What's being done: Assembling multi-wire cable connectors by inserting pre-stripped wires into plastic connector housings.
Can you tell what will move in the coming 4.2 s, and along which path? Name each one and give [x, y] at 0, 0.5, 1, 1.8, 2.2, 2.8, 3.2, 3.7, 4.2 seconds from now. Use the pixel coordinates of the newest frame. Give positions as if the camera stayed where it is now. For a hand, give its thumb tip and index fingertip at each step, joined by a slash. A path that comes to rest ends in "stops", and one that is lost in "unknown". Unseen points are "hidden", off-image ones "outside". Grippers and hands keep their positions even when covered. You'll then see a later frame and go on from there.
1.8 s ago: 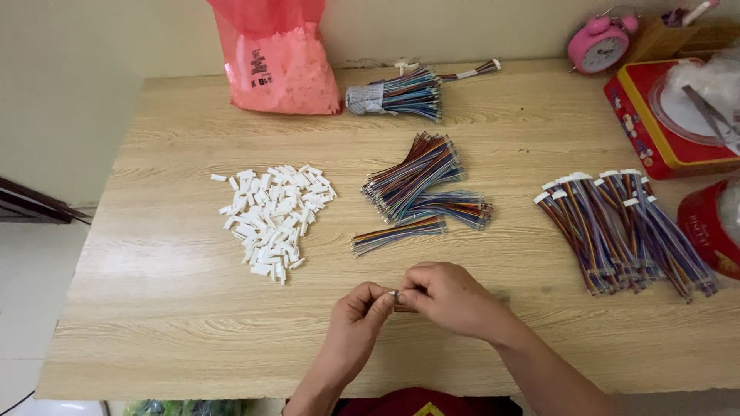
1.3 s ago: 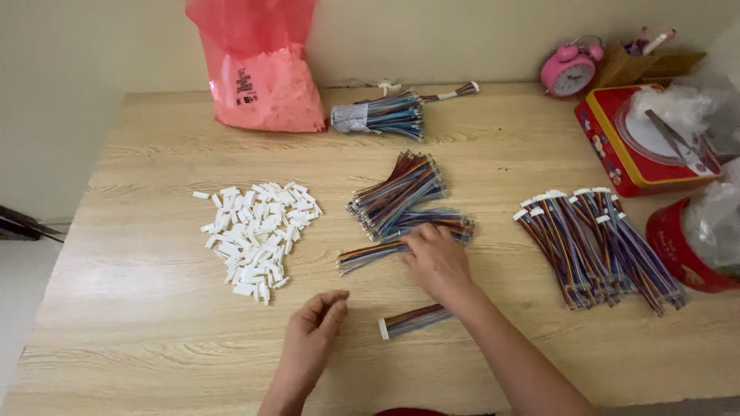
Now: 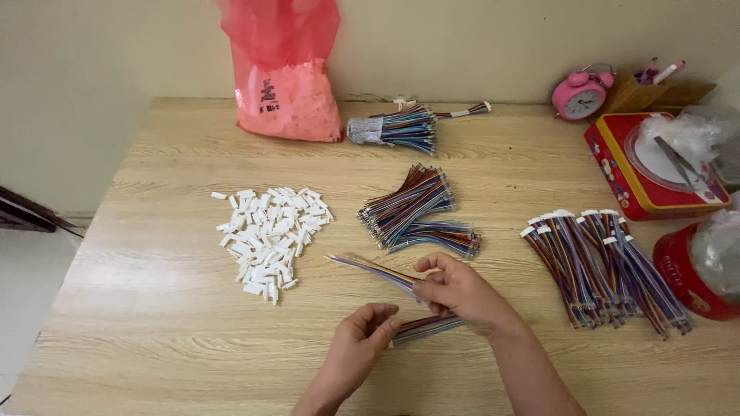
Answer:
multicolored cable with loose wire ends: [391, 275] [362, 274] [355, 279] [367, 290] [400, 293] [400, 298] [407, 299] [414, 302] [419, 312]
left hand: [396, 326]/[398, 312] [393, 304]/[396, 302] [389, 302]/[401, 304] [365, 289]/[378, 297] [339, 278]/[353, 276] [381, 296]/[388, 308] [388, 303]/[394, 306] [384, 305]/[390, 302] [380, 306]/[383, 309]
right hand: [415, 288]/[418, 277] [419, 291]/[398, 310] [403, 309]/[397, 313] [415, 316]/[416, 321] [444, 309]/[444, 320] [398, 305]/[396, 283] [396, 309]/[388, 308] [399, 308]/[396, 310] [394, 315]/[394, 315]

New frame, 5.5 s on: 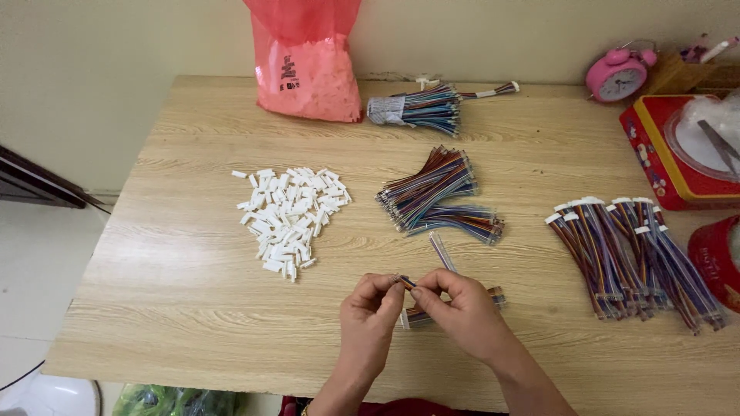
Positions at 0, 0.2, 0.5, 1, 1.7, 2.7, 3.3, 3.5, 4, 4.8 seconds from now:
left hand: [399, 287]/[403, 286] [398, 287]/[402, 286] [400, 287]/[404, 286] [400, 286]/[402, 290] [403, 287]/[404, 288] [390, 276]/[397, 282] [379, 273]/[399, 269] [396, 281]/[409, 280] [397, 282]/[408, 281] [386, 279]/[408, 291]

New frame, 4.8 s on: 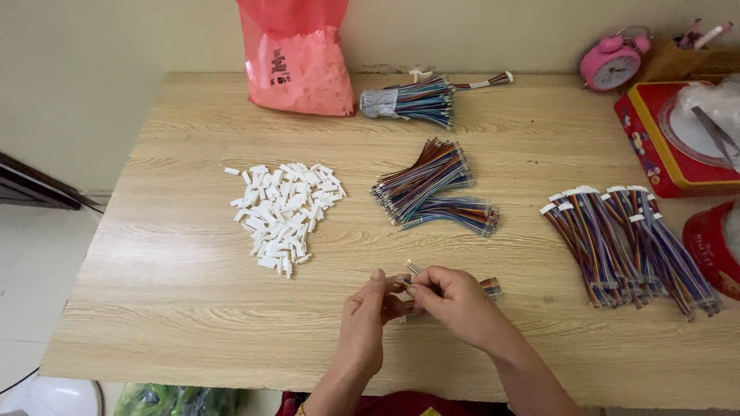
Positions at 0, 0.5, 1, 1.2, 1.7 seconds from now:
left hand: [381, 276]/[404, 287] [389, 278]/[403, 292] [399, 285]/[407, 287] [382, 278]/[402, 281] [389, 282]/[401, 291]

